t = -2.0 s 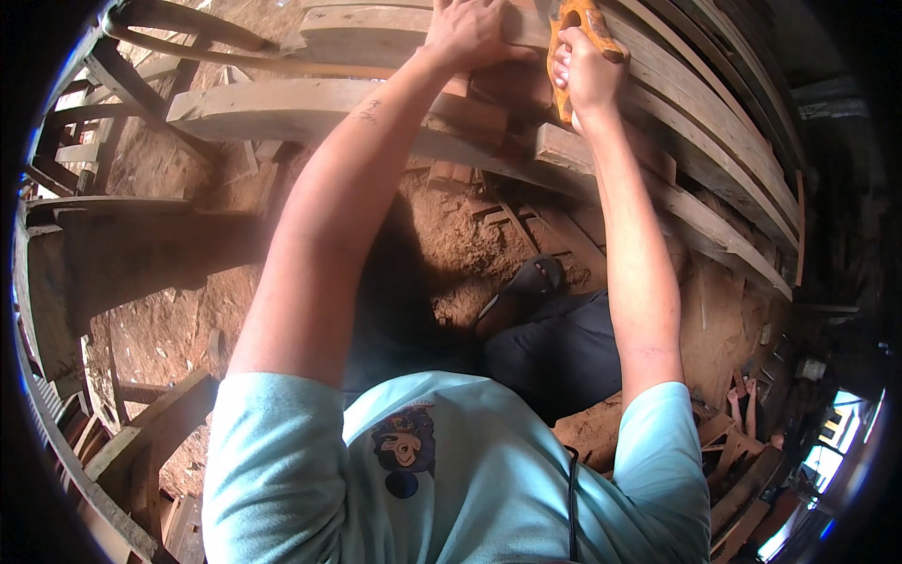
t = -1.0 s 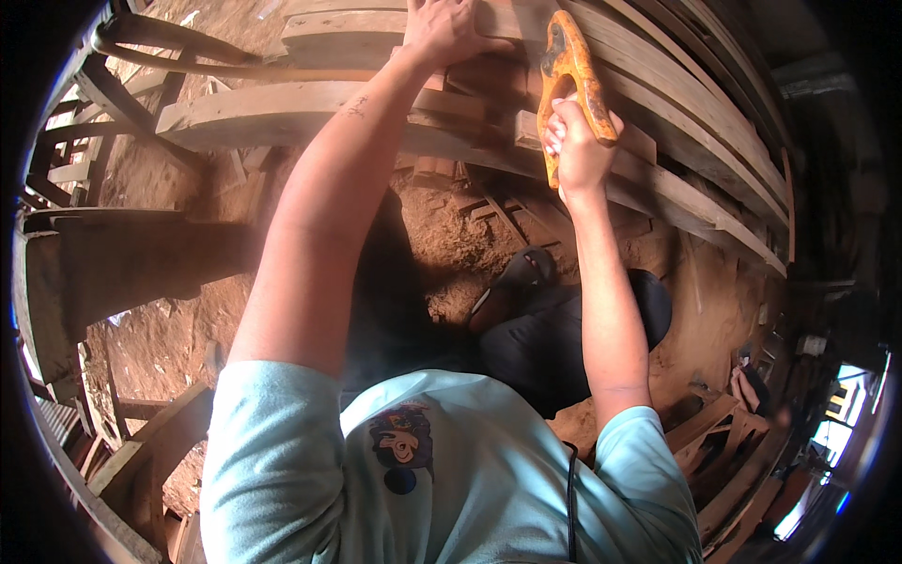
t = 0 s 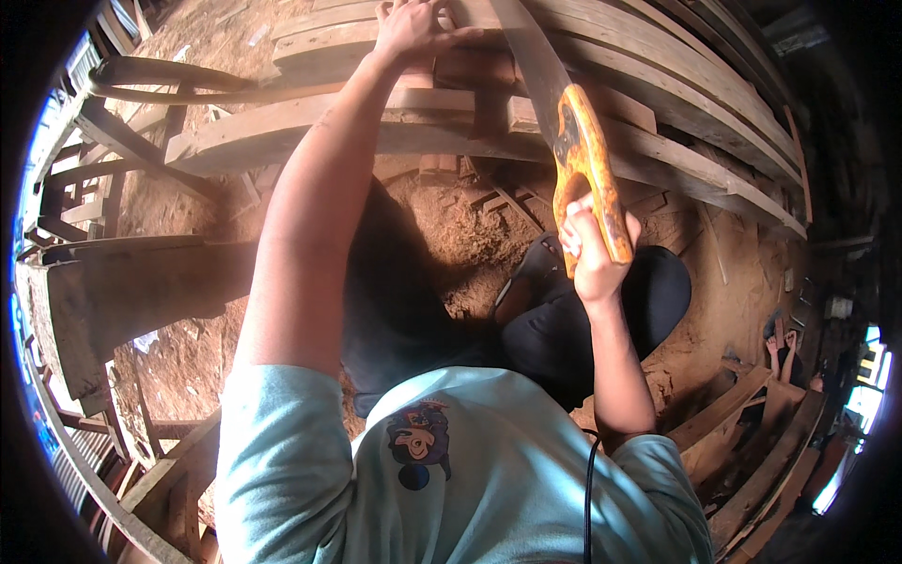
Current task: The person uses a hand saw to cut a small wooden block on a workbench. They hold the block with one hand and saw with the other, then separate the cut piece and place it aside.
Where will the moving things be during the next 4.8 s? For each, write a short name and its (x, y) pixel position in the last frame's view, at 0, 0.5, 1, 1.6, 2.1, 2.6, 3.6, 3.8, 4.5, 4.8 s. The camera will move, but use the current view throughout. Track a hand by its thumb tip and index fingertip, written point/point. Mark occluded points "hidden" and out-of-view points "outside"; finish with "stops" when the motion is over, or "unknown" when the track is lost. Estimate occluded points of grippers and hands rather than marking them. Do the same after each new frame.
hand saw with orange handle: (565, 120) (538, 30) (571, 125) (568, 131) (559, 95) (555, 107) (574, 124) (543, 63) (563, 112) (569, 121)
small reddish wooden block: (471, 14) (475, 12) (472, 13) (467, 10) (475, 17) (475, 21) (489, 26) (490, 31) (471, 19) (473, 16)
right hand: (571, 204)/(576, 212) (537, 89)/(547, 97) (575, 211)/(578, 220) (573, 224)/(574, 228) (570, 187)/(571, 195) (558, 201)/(558, 206) (575, 193)/(581, 201) (557, 138)/(561, 155) (572, 194)/(578, 205) (581, 208)/(585, 217)

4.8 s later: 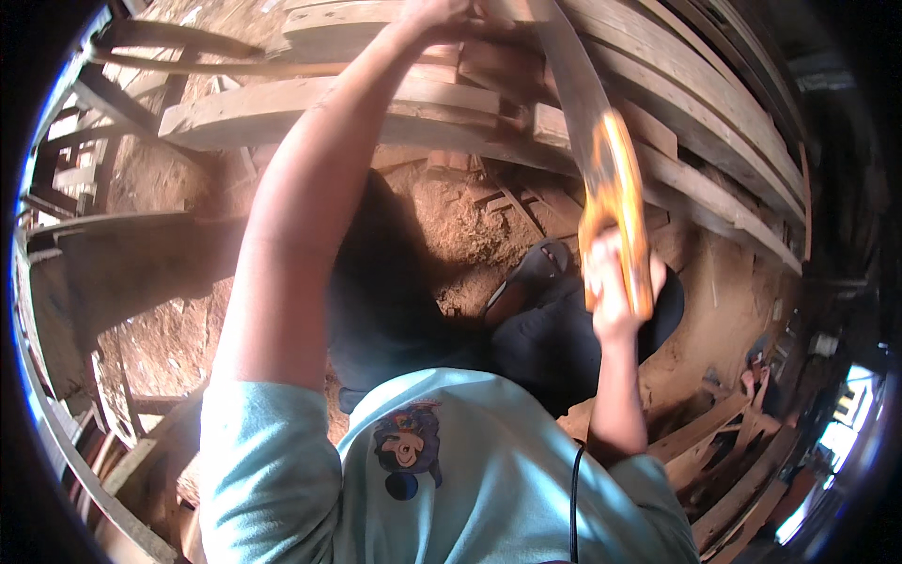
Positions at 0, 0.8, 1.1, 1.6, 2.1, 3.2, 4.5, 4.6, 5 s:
hand saw with orange handle: (600, 144) (589, 82) (578, 48) (587, 69) (602, 141) (615, 160) (610, 131) (607, 134) (602, 113)
left hand: (496, 25)/outside (502, 28)/outside (508, 30)/outside (509, 27)/outside (510, 29)/outside (512, 31)/outside (517, 36)/outside (501, 34)/outside (510, 32)/outside
right hand: (598, 237)/(600, 246) (594, 173)/(595, 188) (593, 120)/(599, 135) (598, 150)/(604, 162) (593, 215)/(593, 224) (605, 197)/(605, 210) (607, 218)/(610, 227) (596, 216)/(599, 228) (603, 201)/(604, 215)

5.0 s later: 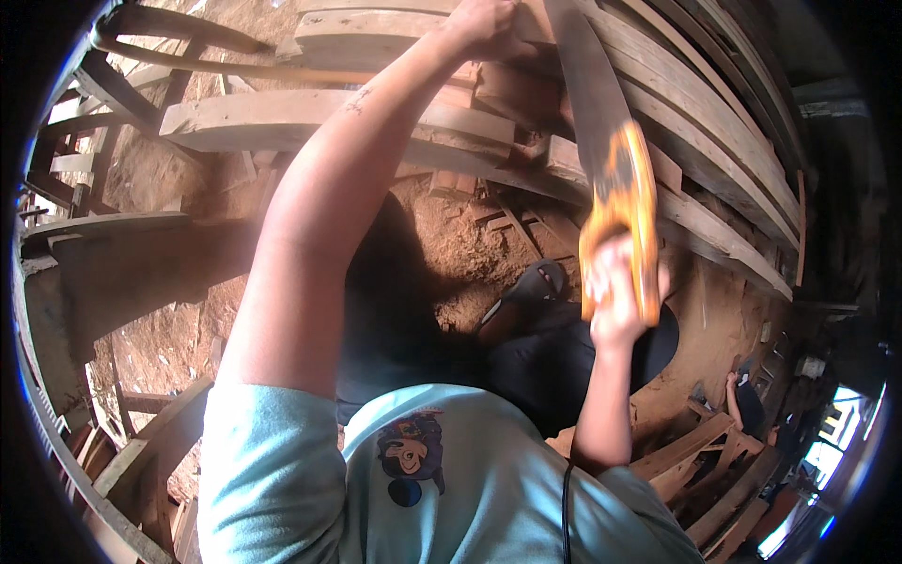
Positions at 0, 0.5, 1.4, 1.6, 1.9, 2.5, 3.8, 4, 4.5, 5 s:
hand saw with orange handle: (617, 152) (597, 111) (606, 138) (606, 112) (595, 78) (603, 65) (597, 78) (601, 62) (623, 68) (672, 103)
small reddish wooden block: (527, 23) (523, 22) (526, 21) (529, 21) (527, 24) (539, 31) (531, 28) (528, 25) (525, 31) (532, 41)
right hand: (610, 240)/(610, 255) (599, 217)/(599, 228) (605, 219)/(606, 235) (607, 206)/(607, 217) (601, 170)/(602, 188) (597, 146)/(597, 158) (602, 165)/(602, 179) (607, 134)/(612, 142) (643, 154)/(641, 156) (666, 162)/(673, 164)

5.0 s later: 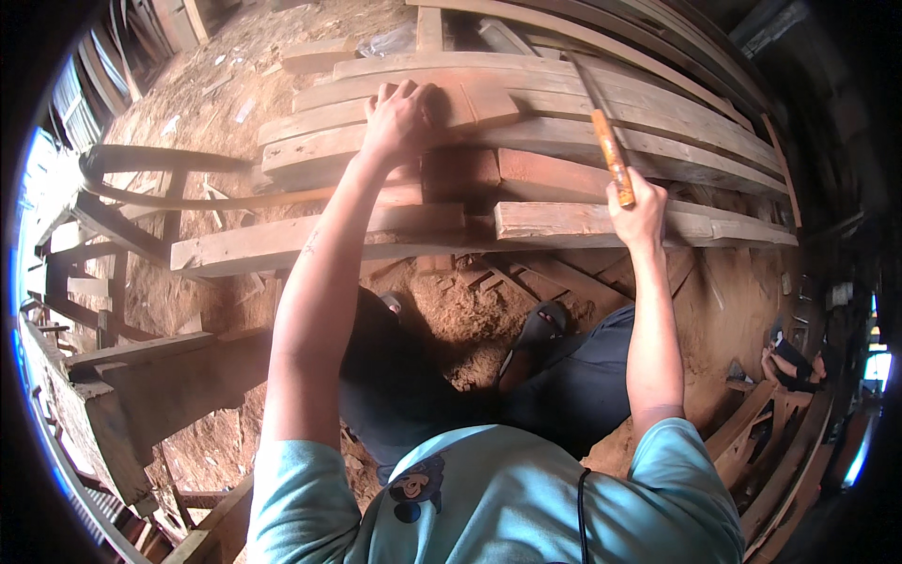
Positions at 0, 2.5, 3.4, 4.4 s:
hand saw with orange handle: (600, 124) (592, 161) stops
small reddish wooden block: (465, 107) (554, 129) stops
black smartphone: hidden hidden outside (726, 446)
left hand: (458, 136)/(431, 90) (260, 108)/(291, 55) (480, 165)/(474, 149) (472, 162)/(467, 139)
right hand: (612, 184)/(619, 182) (656, 383)/(670, 352) (754, 557)/(755, 563) (740, 462)/(744, 430)

